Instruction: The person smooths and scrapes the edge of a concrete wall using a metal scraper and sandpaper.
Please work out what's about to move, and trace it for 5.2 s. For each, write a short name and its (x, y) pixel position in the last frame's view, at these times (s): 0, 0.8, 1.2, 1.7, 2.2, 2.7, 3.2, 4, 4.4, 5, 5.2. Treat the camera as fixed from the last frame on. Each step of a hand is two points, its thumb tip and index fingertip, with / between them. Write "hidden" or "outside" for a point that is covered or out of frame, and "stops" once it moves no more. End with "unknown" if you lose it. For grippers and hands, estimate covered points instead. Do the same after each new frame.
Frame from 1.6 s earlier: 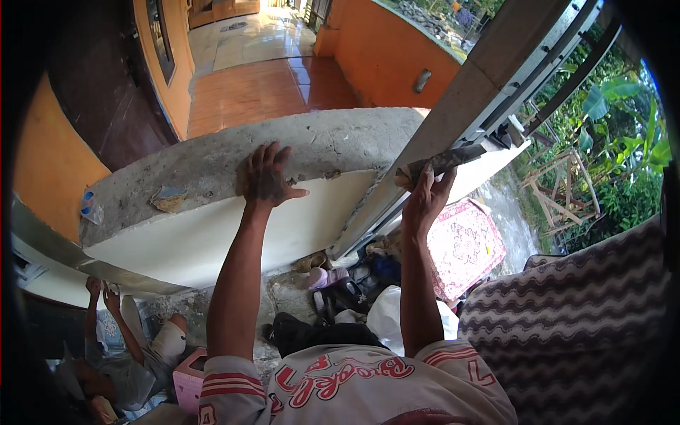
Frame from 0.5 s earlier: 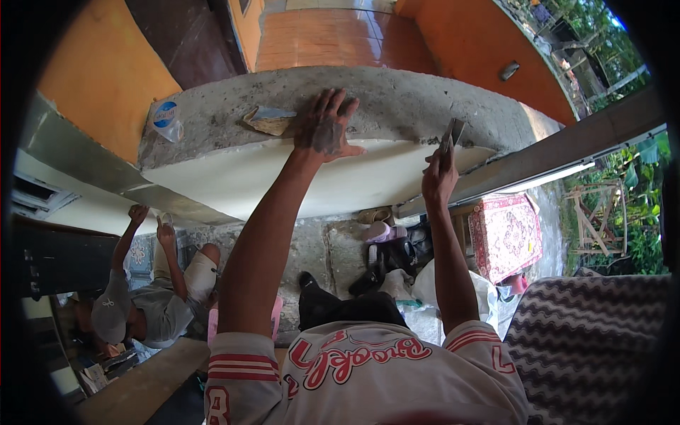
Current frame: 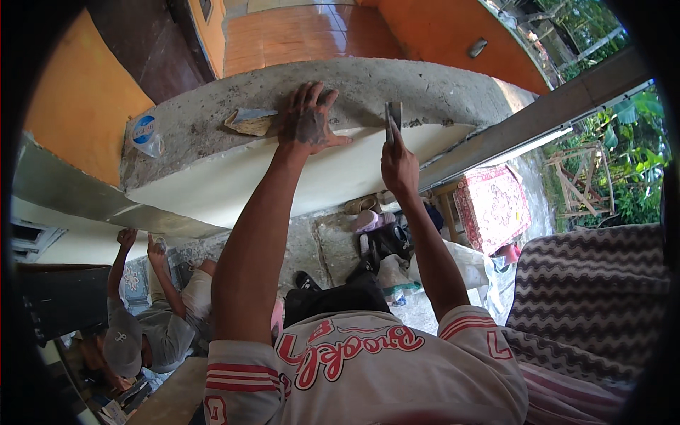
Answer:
metal scraper with folded sandpaper: (393, 122) (503, 132) (482, 144) (473, 138) (467, 139) (463, 156) (459, 154) (456, 165) (442, 168) (477, 168) (461, 173)
left hand: (344, 141)/(332, 91) (346, 138)/(335, 89) (339, 141)/(326, 90) (337, 140)/(320, 89) (334, 134)/(319, 83) (343, 132)/(326, 81) unknown
right hand: (385, 147)/(392, 126) (505, 151)/(506, 128) (484, 158)/(489, 146) (480, 158)/(480, 151) (469, 155)/(471, 150) (464, 163)/(465, 160) (458, 161)/(460, 158) (459, 172)/(459, 166) (444, 194)/(435, 186) (480, 198)/(470, 158) (458, 197)/(453, 167)

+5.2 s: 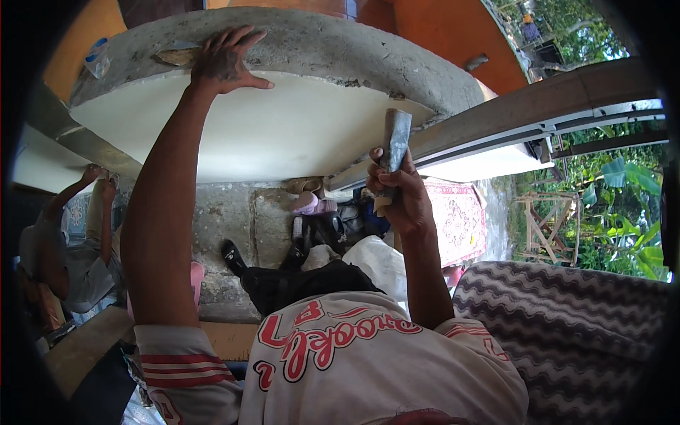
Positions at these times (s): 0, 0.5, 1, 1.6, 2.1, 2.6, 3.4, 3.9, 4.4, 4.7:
metal scraper with folded sandpaper: (393, 149) (449, 137) (418, 145) (402, 159) (407, 157) (391, 171) (254, 253) (162, 297) (160, 258) (161, 266)
right hand: (382, 177)/(386, 140) (450, 160)/(450, 135) (412, 164)/(415, 157) (399, 178)/(404, 162) (402, 174)/(406, 152) (390, 192)/(389, 168) (285, 304)/(265, 248) (220, 380)/(218, 332) (192, 360)/(183, 316) (194, 363)/(195, 343)

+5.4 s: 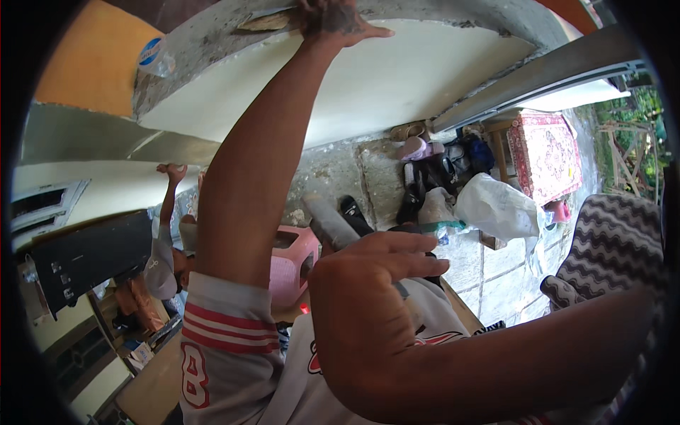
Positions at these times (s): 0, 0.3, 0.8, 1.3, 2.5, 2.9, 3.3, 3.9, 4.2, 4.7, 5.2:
metal scraper with folded sandpaper: (335, 228) (348, 175) (414, 126) (413, 117) (423, 36) (451, 34) (433, 31) (428, 28) stops
left hand: (385, 35)/outside (370, 33)/outside (371, 33)/outside unknown
right hand: (388, 286)/(387, 241) (381, 228)/(372, 198) (424, 167)/(414, 122) (422, 158)/(413, 114) (414, 65)/(427, 31) (428, 52)/(449, 30) (424, 60)/(433, 23) (420, 58)/(428, 24) stops

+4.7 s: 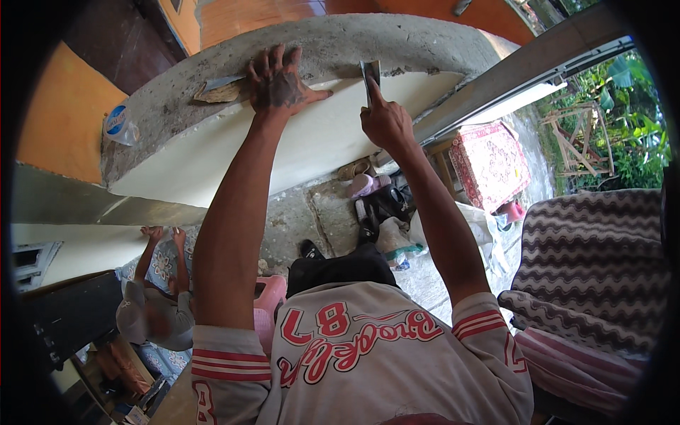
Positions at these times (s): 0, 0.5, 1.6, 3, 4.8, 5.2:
metal scraper with folded sandpaper: (371, 81) (372, 83) (386, 105) (366, 124) (425, 97) (399, 117)
left hand: (324, 94)/(295, 46) (324, 96)/(294, 47) (318, 100)/(307, 71) (391, 130)/(371, 98) (333, 98)/(336, 54) (329, 102)/(333, 54)
right hand: (364, 110)/(371, 77) (363, 112)/(372, 78) (367, 122)/(387, 97) (348, 132)/(361, 118) (436, 90)/(432, 90) (409, 106)/(407, 108)

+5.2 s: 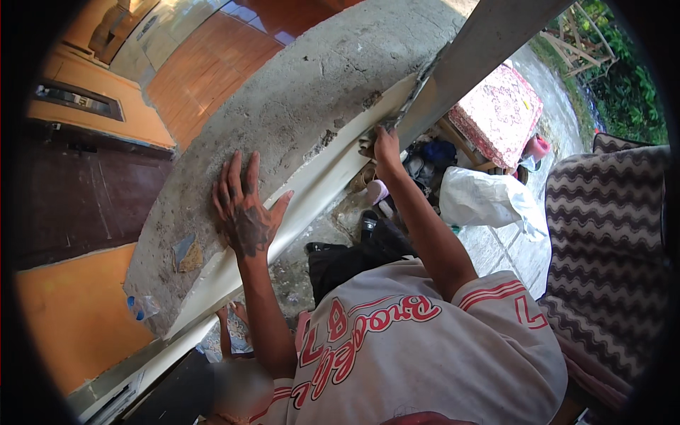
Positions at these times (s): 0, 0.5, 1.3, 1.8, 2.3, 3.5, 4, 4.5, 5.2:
metal scraper with folded sandpaper: (372, 139) (417, 124) (415, 127) (421, 126) (425, 123) (414, 136) (442, 105) (451, 89) (448, 87)
right hand: (377, 124)/(377, 122) (425, 144)/(420, 130) (427, 148)/(417, 128) (431, 142)/(423, 130) (435, 141)/(421, 121) (425, 154)/(415, 136) (445, 134)/(443, 104) (454, 122)/(451, 93) (446, 118)/(447, 85)

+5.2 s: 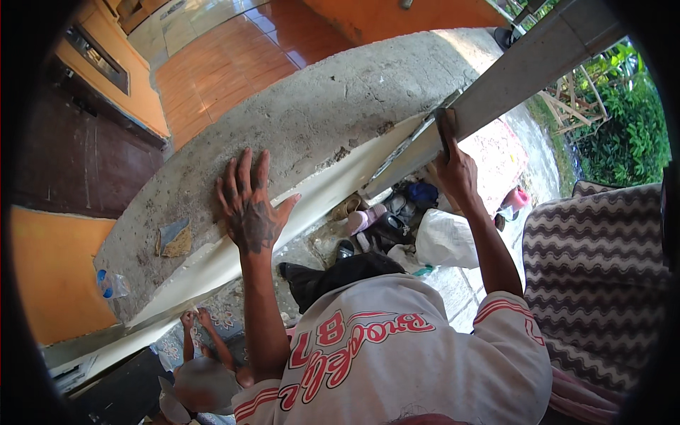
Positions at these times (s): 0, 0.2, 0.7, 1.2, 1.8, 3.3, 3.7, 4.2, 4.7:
metal scraper with folded sandpaper: (447, 129) (425, 160) (418, 170) (412, 172) (410, 169) (381, 138) (368, 141) (403, 130) (359, 145)
left hand: (290, 197)/(264, 150) (291, 195)/(265, 148) (293, 193)/(268, 146) (289, 197)/(262, 150) (290, 196)/(263, 150) (300, 168)/(275, 131) (293, 161)/(275, 130) unknown
right hand: (441, 156)/(446, 127) (427, 185)/(427, 159) (424, 192)/(421, 170) (418, 193)/(413, 175) (412, 191)/(411, 170) (371, 166)/(376, 135) (371, 170)/(369, 140) (389, 151)/(400, 127) (360, 176)/(358, 142)

